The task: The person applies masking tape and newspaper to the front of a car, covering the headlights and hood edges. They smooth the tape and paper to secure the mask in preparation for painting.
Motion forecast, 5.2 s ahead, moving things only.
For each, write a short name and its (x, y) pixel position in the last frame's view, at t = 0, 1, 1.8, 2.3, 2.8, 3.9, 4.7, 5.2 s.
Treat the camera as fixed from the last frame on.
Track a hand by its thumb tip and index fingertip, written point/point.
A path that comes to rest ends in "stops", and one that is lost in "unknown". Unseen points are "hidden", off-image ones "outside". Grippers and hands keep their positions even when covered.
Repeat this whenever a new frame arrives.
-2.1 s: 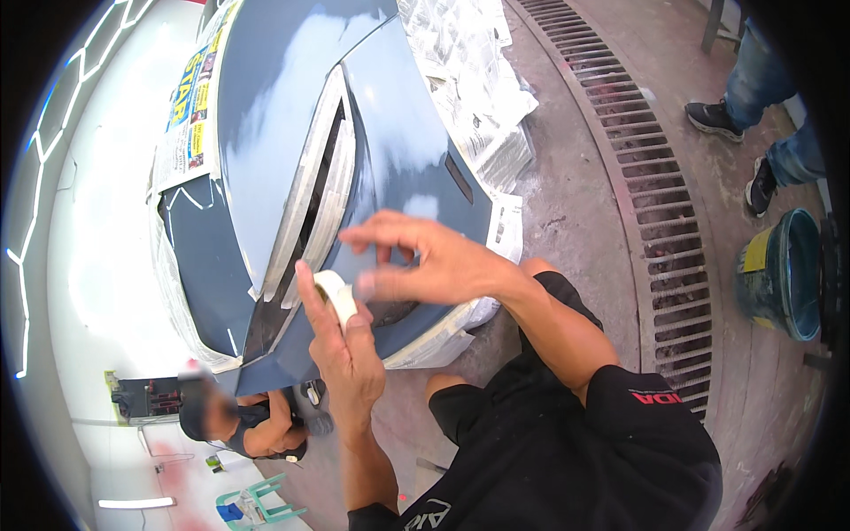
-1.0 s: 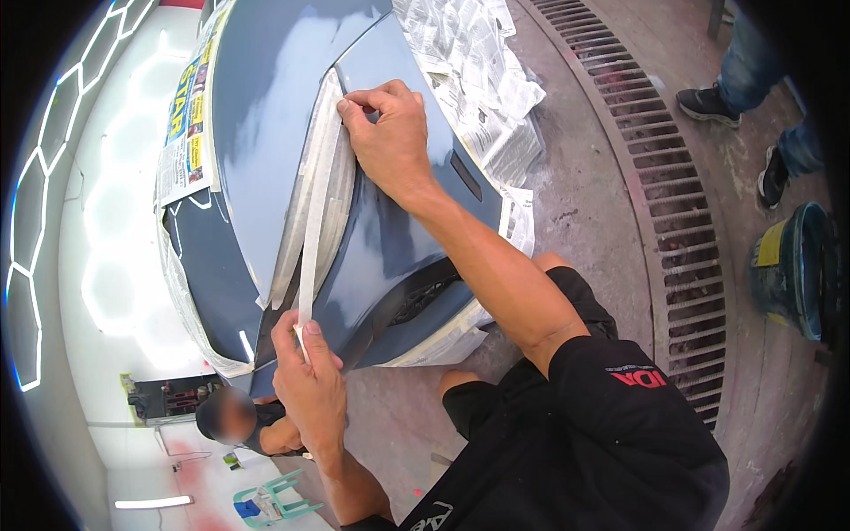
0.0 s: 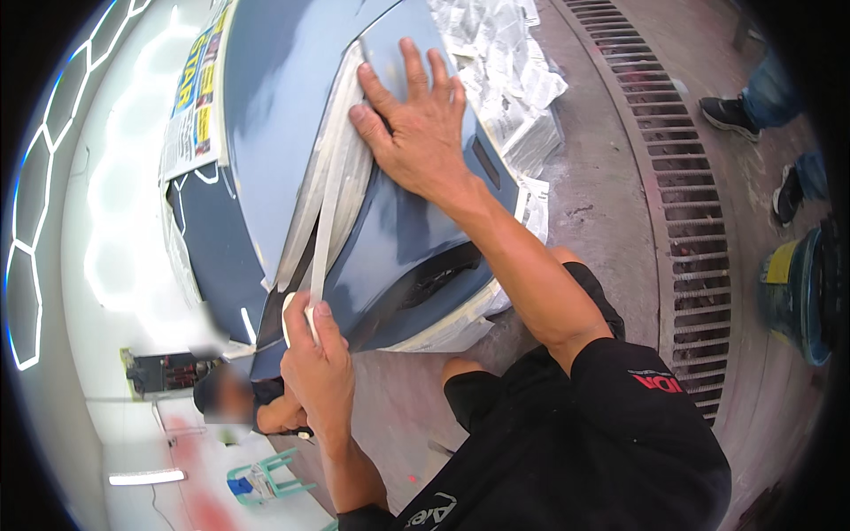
masking tape roll: (297, 319) (293, 313) (331, 360) (335, 353) (334, 330) (303, 347) stops
left hand: (318, 306)/(307, 297) (292, 288)/(297, 295) (344, 362)/(338, 354) (342, 367)/(337, 348) (352, 345)/(311, 313) (322, 334)/(318, 333) stops
right hand: (354, 116)/(359, 77) (311, 256)/(337, 169) (300, 244)/(351, 145) (385, 93)/(387, 69) (377, 183)/(372, 155) (368, 99)/(368, 89) (367, 127)/(366, 100) (364, 125)/(367, 94)

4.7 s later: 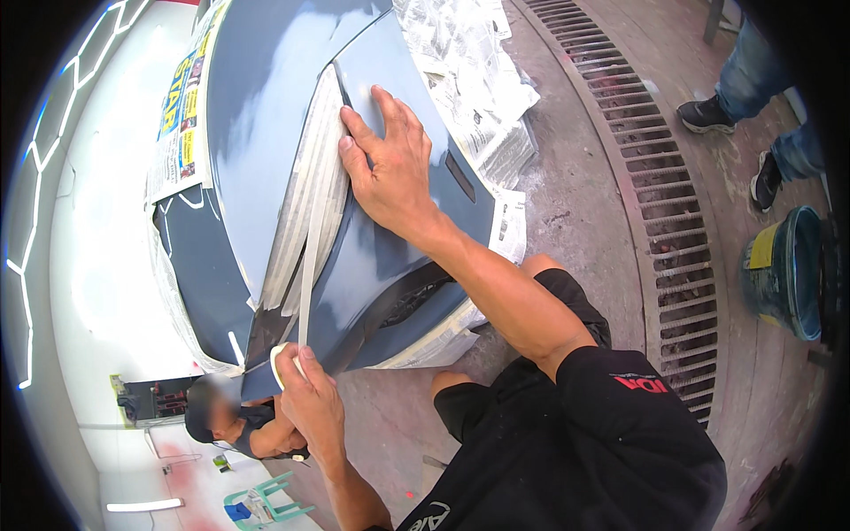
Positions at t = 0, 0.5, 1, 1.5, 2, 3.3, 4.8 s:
masking tape roll: (286, 364) (281, 364) (252, 374) (263, 378) (428, 432) (432, 431) (435, 452)
left hand: (302, 350)/(301, 351) (305, 347)/(304, 346) (291, 315)/(292, 320) (344, 321)/(339, 320) (465, 412)/(461, 406) (477, 396)/(436, 379) (450, 423)/(432, 420)
right hand: (343, 148)/(341, 122) (340, 146)/(342, 116) (309, 263)/(325, 186) (299, 291)/(333, 193) (311, 279)/(337, 180) (524, 365)/(515, 339) (293, 357)/(294, 338)

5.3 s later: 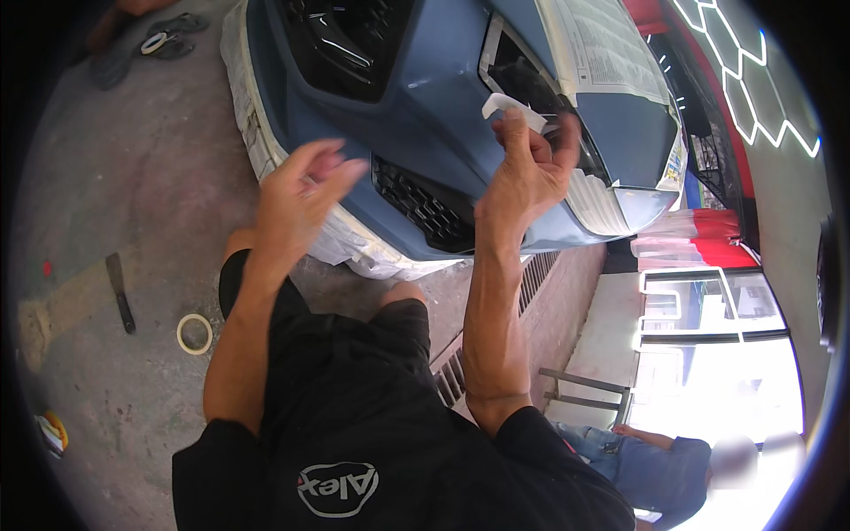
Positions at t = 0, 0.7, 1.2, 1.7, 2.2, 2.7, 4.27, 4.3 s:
masking tape roll: (194, 333) (194, 333) (194, 333) (194, 333) (194, 333) (194, 333) (341, 217) (354, 216)
short masking tape strip: (511, 109) (518, 61) (515, 48) (518, 51) (517, 51) (514, 49) (527, 58) (527, 58)
left hand: (343, 168)/(326, 148) (496, 38)/(483, 43) (489, 26)/(479, 33) (492, 29)/(479, 28) (498, 75)/(501, 38) (503, 79)/(482, 26) (323, 254)/(326, 225) (341, 254)/(345, 222)
right hand: (514, 109)/(538, 111) (541, 84)/(530, 91) (533, 70)/(526, 86) (535, 72)/(526, 86) (536, 73)/(526, 85) (537, 73)/(528, 86) (380, 248)/(398, 185) (381, 253)/(401, 182)

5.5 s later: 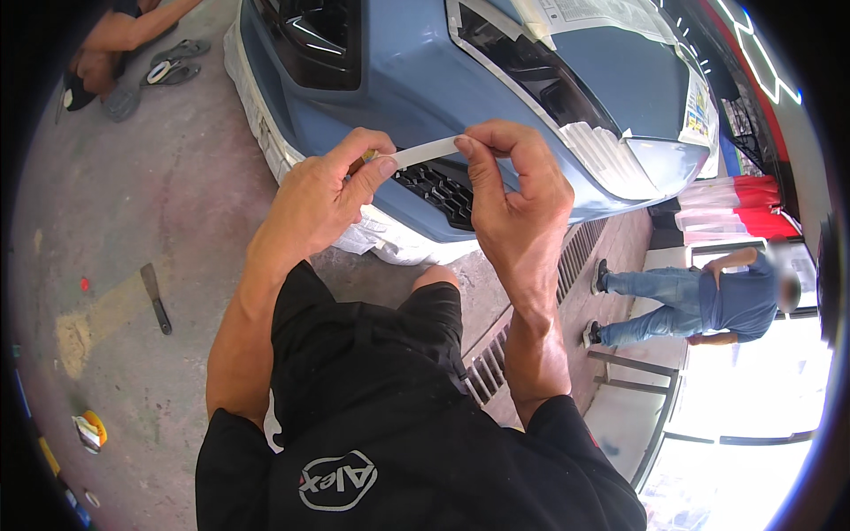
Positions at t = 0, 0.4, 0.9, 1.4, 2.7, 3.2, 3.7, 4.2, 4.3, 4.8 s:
masking tape roll: (364, 165) (334, 85) (358, 23) (355, 3) outside (317, 83) (458, 125) (487, 145) (426, 108) (399, 12)
short masking tape strip: (425, 151) (491, 76) (482, 49) (472, 33) (482, 23) (483, 21) (495, 28) stops
short masking tape strip: hidden hidden hidden hidden hidden hidden hidden (535, 112) (504, 106) (482, 74)
left hand: (392, 167)/(387, 152) (449, 108)/(398, 60) (461, 45)/(447, 42) (454, 37)/(437, 26) outside (370, 139)/(350, 104) (416, 183)/(430, 97) (446, 177)/(424, 133) (457, 133)/(416, 92) (461, 69)/(445, 63)
right hand: (467, 140)/(479, 133) (515, 80)/(526, 84) (511, 58)/(513, 68) (507, 51)/(505, 61) (500, 46)/(505, 71) (508, 41)/(509, 76) (433, 175)/(443, 133) (538, 118)/(532, 117) (519, 113)/(519, 109) (494, 80)/(495, 82)

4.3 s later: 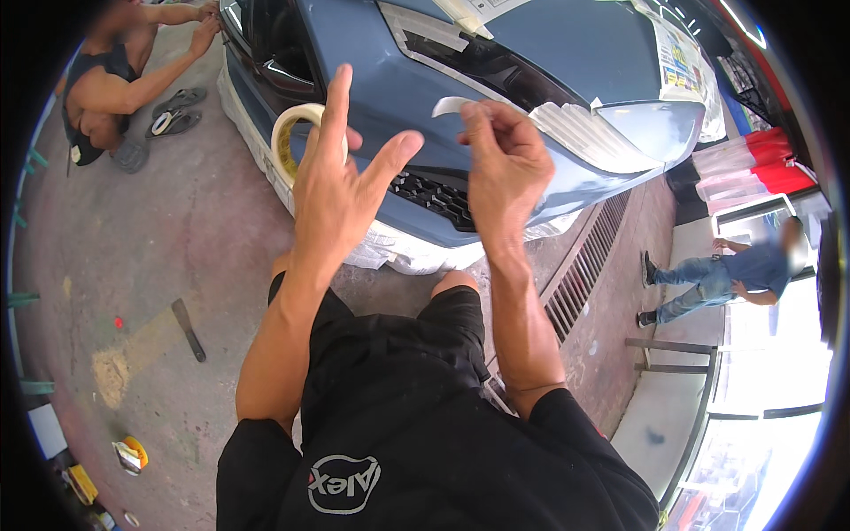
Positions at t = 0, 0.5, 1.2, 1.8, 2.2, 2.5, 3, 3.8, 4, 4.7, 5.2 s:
masking tape roll: (304, 143) (311, 65) (326, 48) (333, 49) (266, 83) (279, 158) (379, 164) (329, 202) (320, 263) (328, 279) (330, 280)
short masking tape strip: (453, 105) (428, 79) (426, 57) (433, 59) (430, 56) (424, 54) (426, 57) hidden hidden hidden hidden
left hand: (415, 141)/(373, 111) (414, 78)/(399, 76) (411, 55)/(405, 50) (419, 58)/(409, 53) (379, 60)/(356, 53) (342, 164)/(303, 111) (392, 190)/(364, 112) (367, 200)/(361, 188) (350, 260)/(345, 252) (354, 276)/(347, 267) (355, 278)/(349, 269)
right hand: (475, 107)/(478, 104) (446, 82)/(452, 83) (439, 71)/(454, 75) (446, 72)/(465, 79) (435, 68)/(459, 83) (418, 61)/(442, 77) (394, 184)/(395, 144) (418, 58)/(421, 47) (424, 53)/(420, 38) (431, 49)/(427, 37) (430, 48)/(421, 21)

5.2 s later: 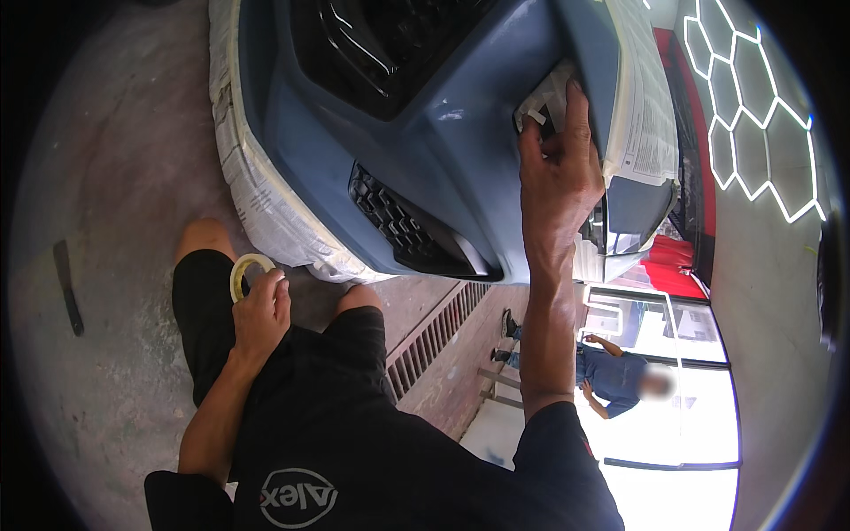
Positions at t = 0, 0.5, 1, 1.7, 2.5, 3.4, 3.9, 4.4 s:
masking tape roll: (254, 279) (256, 280) (255, 279) (273, 275) (449, 275) (461, 37) (467, 27) outside
short masking tape strip: hidden hidden hidden hidden (491, 289) (535, 143) (532, 126) (529, 118)
left hand: (283, 285)/(279, 273) (285, 287)/(281, 276) (286, 286)/(281, 275) (291, 290)/(295, 267) (460, 311)/(462, 287) (530, 128)/(515, 109) (530, 107)/(515, 86) (518, 75)/(509, 55)
right hand: (530, 121)/(553, 100) (540, 113)/(552, 111) (531, 122)/(547, 100) (472, 195)/(495, 167) (519, 290)/(521, 280) (547, 166)/(538, 166) (545, 147)/(537, 154) (538, 145)/(524, 165)

